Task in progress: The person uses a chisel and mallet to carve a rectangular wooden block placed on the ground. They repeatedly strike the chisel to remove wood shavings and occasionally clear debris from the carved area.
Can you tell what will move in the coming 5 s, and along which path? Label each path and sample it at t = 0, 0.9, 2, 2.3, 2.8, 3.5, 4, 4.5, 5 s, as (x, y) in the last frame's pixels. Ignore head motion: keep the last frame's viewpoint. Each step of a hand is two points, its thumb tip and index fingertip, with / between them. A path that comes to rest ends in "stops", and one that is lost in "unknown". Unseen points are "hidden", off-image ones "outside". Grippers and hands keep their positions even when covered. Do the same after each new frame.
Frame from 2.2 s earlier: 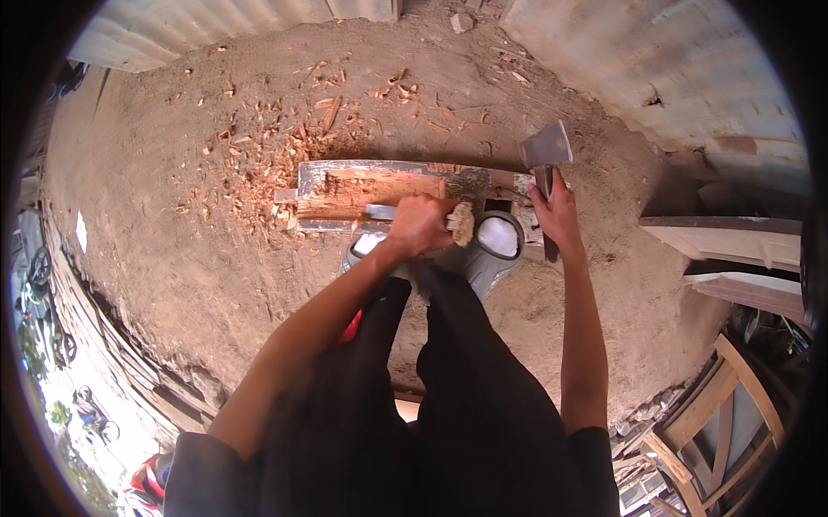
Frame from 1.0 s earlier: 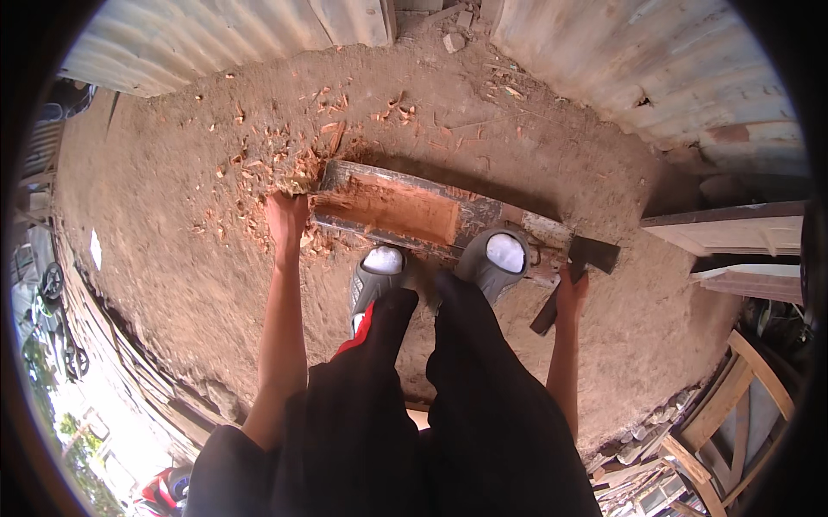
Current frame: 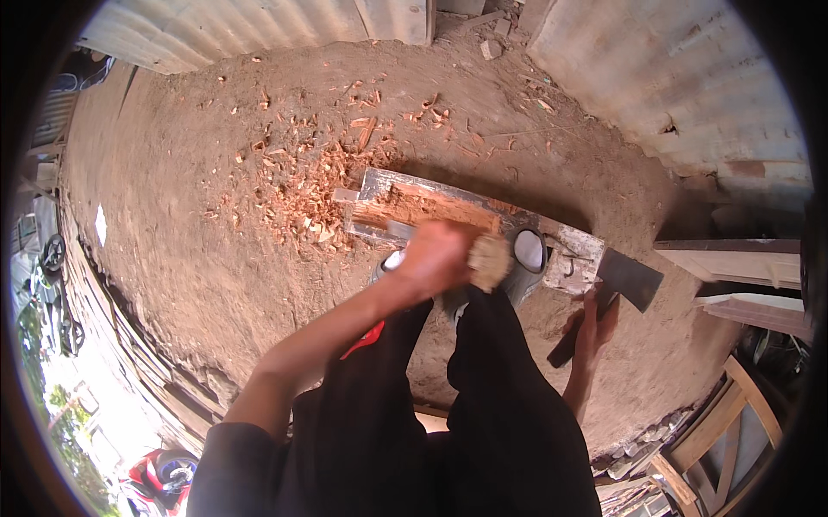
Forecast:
chisel with frayed wooden handle: (446, 248) (470, 241) (473, 235) (472, 237) (467, 229) (440, 238) (470, 235) (469, 220) (465, 221)
hatchet with dark handle: (605, 299) (570, 315) (575, 285) (550, 281) (565, 269) (543, 282) (557, 288) (558, 270) (559, 254)
left hand: (470, 263)/(475, 235) (492, 259)/(494, 244) (500, 247)/(495, 236) (495, 247)/(496, 236) (496, 235)/(495, 226) (473, 250)/(477, 234) (500, 245)/(500, 233) (494, 223)/(495, 214) (493, 223)/(494, 213)
right hand: (594, 292)/(597, 283) (562, 324)/(560, 314) (579, 291)/(563, 285) (544, 290)/(542, 290) (553, 276)/(548, 273) (538, 291)/(530, 293) (556, 295)/(545, 296) (548, 277)/(542, 279) (550, 263)/(545, 261)

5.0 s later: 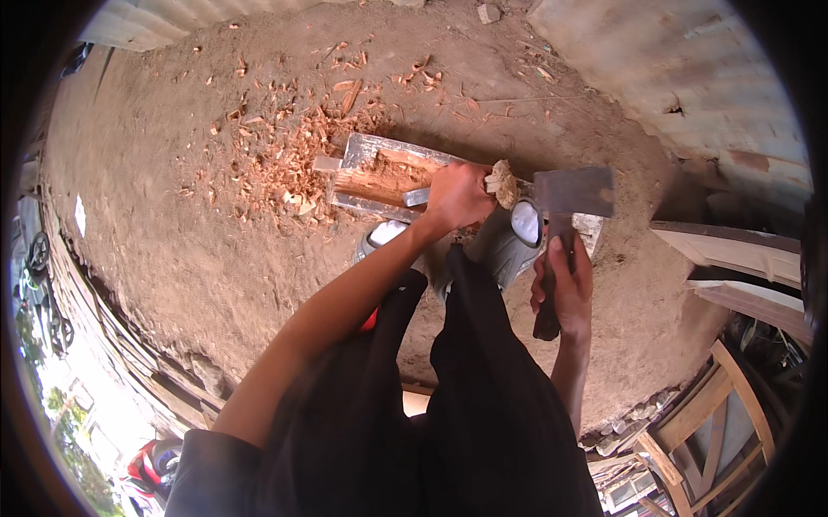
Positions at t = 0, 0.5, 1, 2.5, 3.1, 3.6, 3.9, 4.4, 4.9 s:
hatchet with dark handle: (561, 230) (558, 244) (562, 253) (547, 241) (545, 244) (565, 242) (557, 246) (540, 242) (561, 242)
left hand: (488, 193)/(490, 183) (487, 208)/(489, 192) (488, 206)/(495, 183) (488, 204)/(493, 181) (486, 211)/(485, 200) (483, 211)/(484, 199) stops
right hand: (552, 239)/(546, 237) (556, 248)/(541, 242) (562, 258)/(545, 252) (542, 250)/(538, 253) (544, 251)/(540, 255) (556, 248)/(550, 250) (548, 251)/(544, 255) (539, 249)/(536, 254) (547, 246)/(543, 248)

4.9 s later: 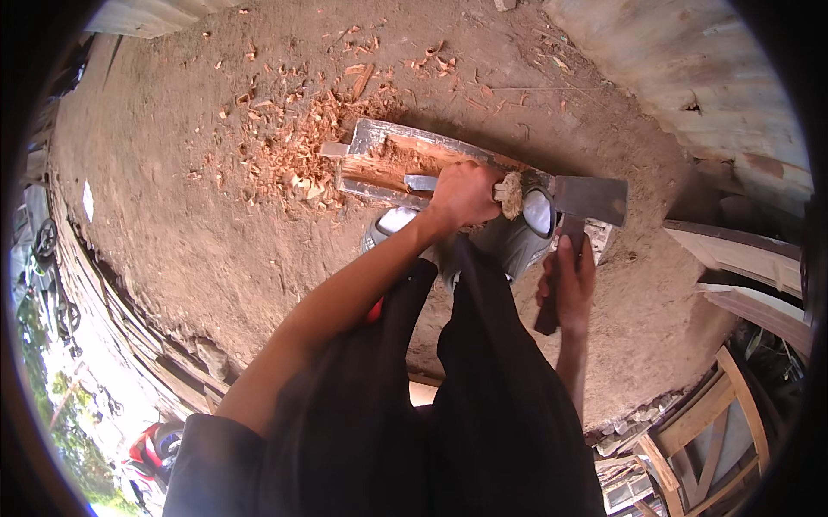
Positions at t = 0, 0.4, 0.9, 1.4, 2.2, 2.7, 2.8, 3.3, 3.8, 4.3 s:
chisel with frayed wooden handle: (463, 189) (460, 187) (462, 184) (453, 185) (440, 189) (429, 179) (427, 181) (467, 202) (472, 201) (466, 195)
hatchet with dark handle: (573, 234) (543, 235) (563, 234) (554, 225) (539, 219) (535, 223) (523, 219) (572, 240) (573, 244) (557, 241)
left hand: (489, 201)/(495, 186) (487, 195)/(492, 181) (489, 196)/(492, 179) (485, 200)/(484, 182) (479, 208)/(467, 185) (465, 195)/(460, 176) (464, 196)/(460, 180) (485, 224)/(492, 204) (489, 219)/(494, 202) (487, 209)/(489, 195)
right hand: (558, 238)/(554, 240) (537, 240)/(533, 243) (551, 234)/(542, 229) (549, 231)/(544, 238) (531, 232)/(529, 236) (526, 230)/(519, 228) (515, 232)/(511, 225) (566, 250)/(554, 238) (563, 260)/(558, 244) (542, 256)/(549, 240)

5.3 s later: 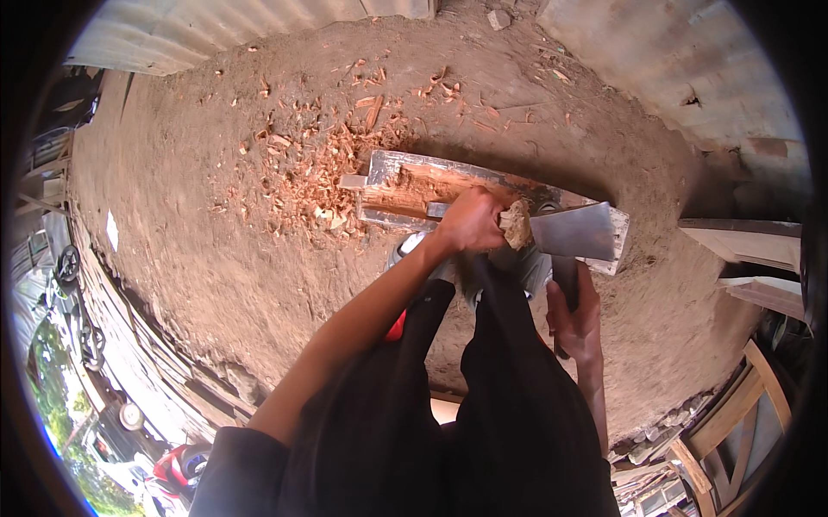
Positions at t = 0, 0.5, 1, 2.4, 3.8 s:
hatchet with dark handle: (567, 264) (582, 276) (574, 261) (573, 265) (556, 256)

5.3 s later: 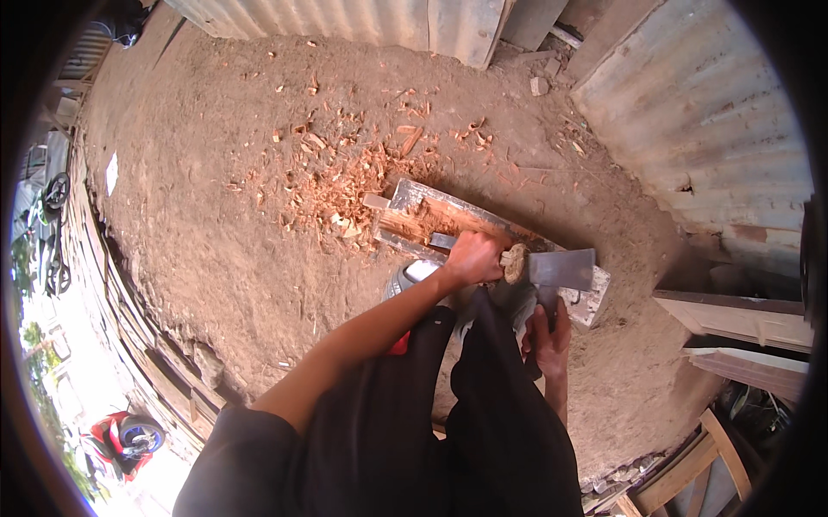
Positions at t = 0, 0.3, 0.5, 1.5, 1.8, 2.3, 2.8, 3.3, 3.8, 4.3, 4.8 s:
chisel with frayed wooden handle: (479, 252) (478, 251) (480, 247) (475, 245) (475, 247) (475, 248) (475, 246) (457, 244) (434, 239) (469, 277) (310, 207)
hatchet with dark handle: (549, 296) (546, 295) (558, 303) (591, 292) (563, 294) (547, 297) (558, 287) (549, 291) (519, 279) (547, 295) (543, 287)
left hand: (498, 263)/(513, 241) (501, 264)/(514, 238) (504, 258)/(511, 234) (500, 259)/(504, 234) (500, 259)/(513, 232) (496, 261)/(512, 234) (497, 258)/(507, 238) (479, 259)/(496, 236) (461, 255)/(466, 233) (495, 295)/(499, 275) (319, 192)/(317, 203)
right hand: (539, 307)/(538, 302) (535, 307)/(538, 298) (541, 306)/(540, 305) (563, 294)/(564, 285) (551, 307)/(554, 304) (536, 313)/(539, 303) (548, 301)/(549, 298) (526, 304)/(535, 290) (502, 302)/(517, 285) (525, 309)/(534, 296) (521, 309)/(529, 293)

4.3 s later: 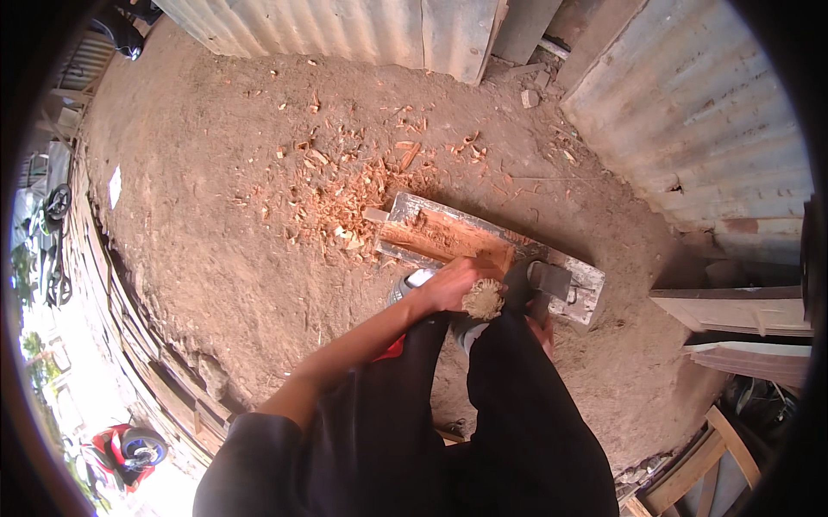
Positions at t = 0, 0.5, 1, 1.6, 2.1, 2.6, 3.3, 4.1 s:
chisel with frayed wooden handle: (466, 284) (311, 223) (416, 234) (404, 215) (320, 217) (381, 234) (312, 219) (367, 221)
left hand: (491, 301)/(494, 281) (320, 208)/(318, 219) (424, 219)/(425, 226) (388, 189)/(393, 214) (331, 195)/(330, 214) (400, 221)/(394, 234) (315, 207)/(322, 223) (369, 196)/(369, 210)

